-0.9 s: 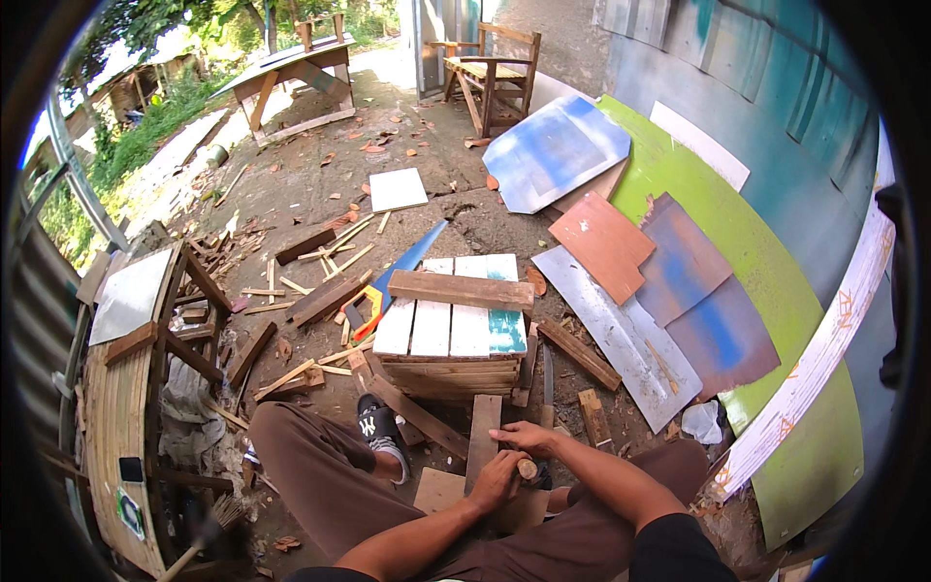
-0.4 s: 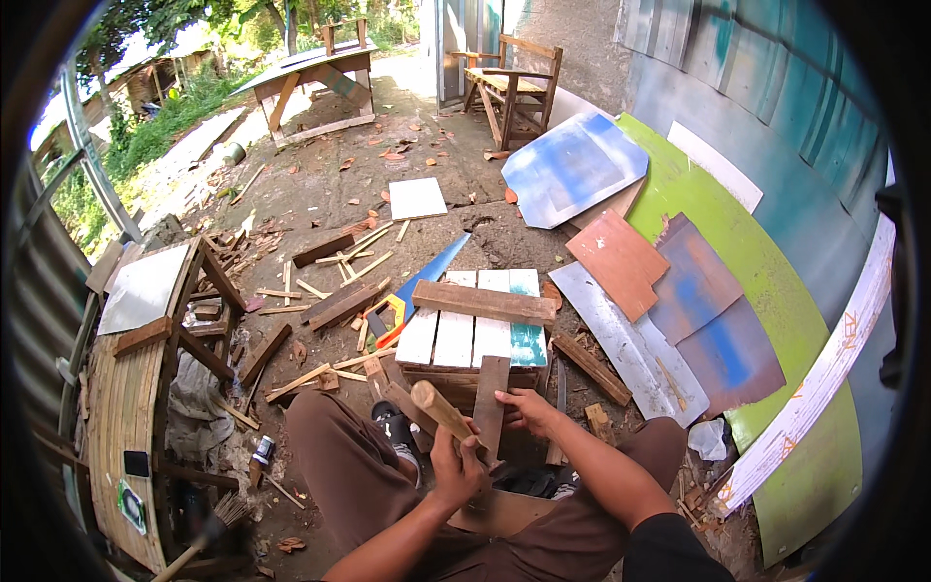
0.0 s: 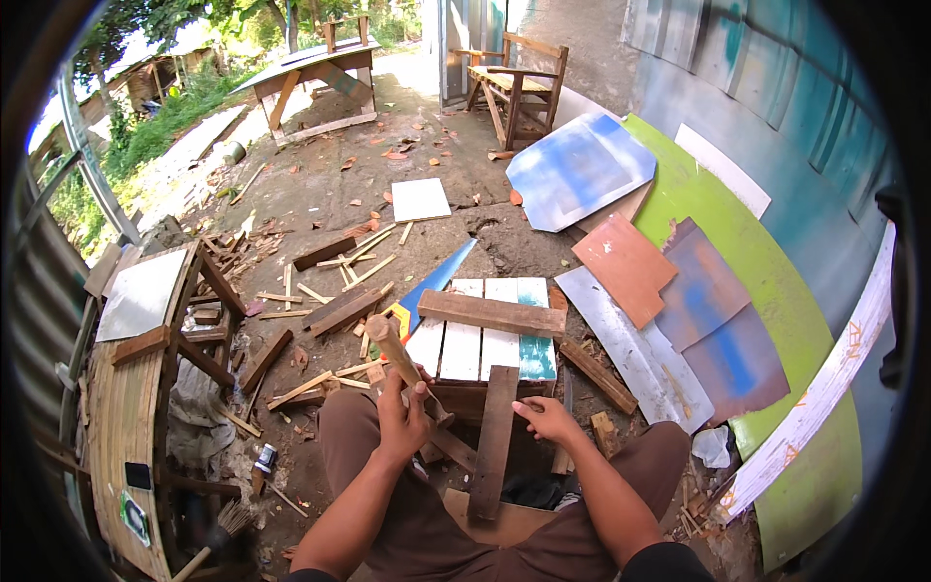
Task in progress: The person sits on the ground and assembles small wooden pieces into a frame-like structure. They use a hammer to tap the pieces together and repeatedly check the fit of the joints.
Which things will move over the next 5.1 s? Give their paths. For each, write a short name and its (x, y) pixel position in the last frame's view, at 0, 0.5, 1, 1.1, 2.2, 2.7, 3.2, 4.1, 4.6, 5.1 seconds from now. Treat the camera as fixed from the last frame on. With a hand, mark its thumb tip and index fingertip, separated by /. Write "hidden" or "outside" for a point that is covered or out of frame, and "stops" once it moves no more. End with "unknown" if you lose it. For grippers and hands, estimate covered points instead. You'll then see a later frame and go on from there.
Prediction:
wooden-handled claw hammer: (409, 372) (419, 367) (438, 373) (441, 372) (551, 401) (526, 357) (520, 347) (517, 355) (528, 355) (534, 350)
dark brown plank with small nailed scrap: (493, 441) (494, 440) (493, 442) (493, 441) (497, 436) (502, 433) (504, 434) (505, 454) (520, 451) (518, 452)
left hand: (421, 380)/(422, 369) (435, 377)/(434, 368) (453, 385)/(453, 375) (454, 386)/(456, 375) (479, 422)/(467, 406) (498, 405)/(493, 391) (500, 403)/(496, 391) (507, 411)/(498, 405) (515, 413)/(505, 405) (512, 412)/(507, 405)
right hand: (519, 406)/(522, 402) (510, 410)/(511, 392) (506, 409)/(510, 395) (505, 409)/(510, 396) (576, 356)/(555, 372) (528, 284)/(524, 307) (527, 278)/(523, 300) (543, 256)/(529, 294) (547, 256)/(537, 296) (562, 258)/(551, 292)

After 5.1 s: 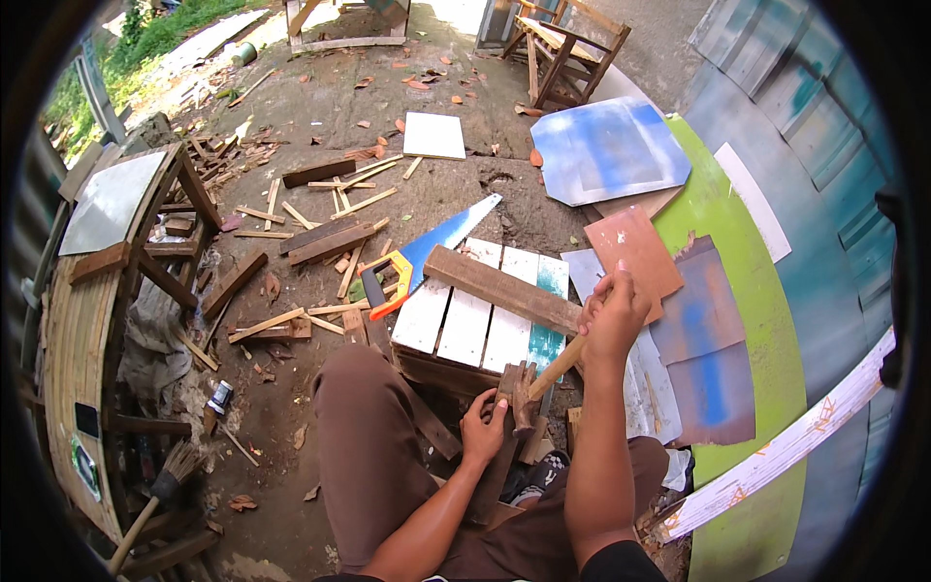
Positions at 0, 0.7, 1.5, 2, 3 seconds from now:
left hand: (503, 400)/(496, 390) (502, 432)/(488, 443) (503, 435)/(489, 446) (504, 437)/(488, 448) (506, 444)/(490, 454)
right hand: (622, 261)/(601, 297) (607, 265)/(585, 303) (605, 269)/(588, 309) (607, 274)/(590, 314) (630, 302)/(608, 338)

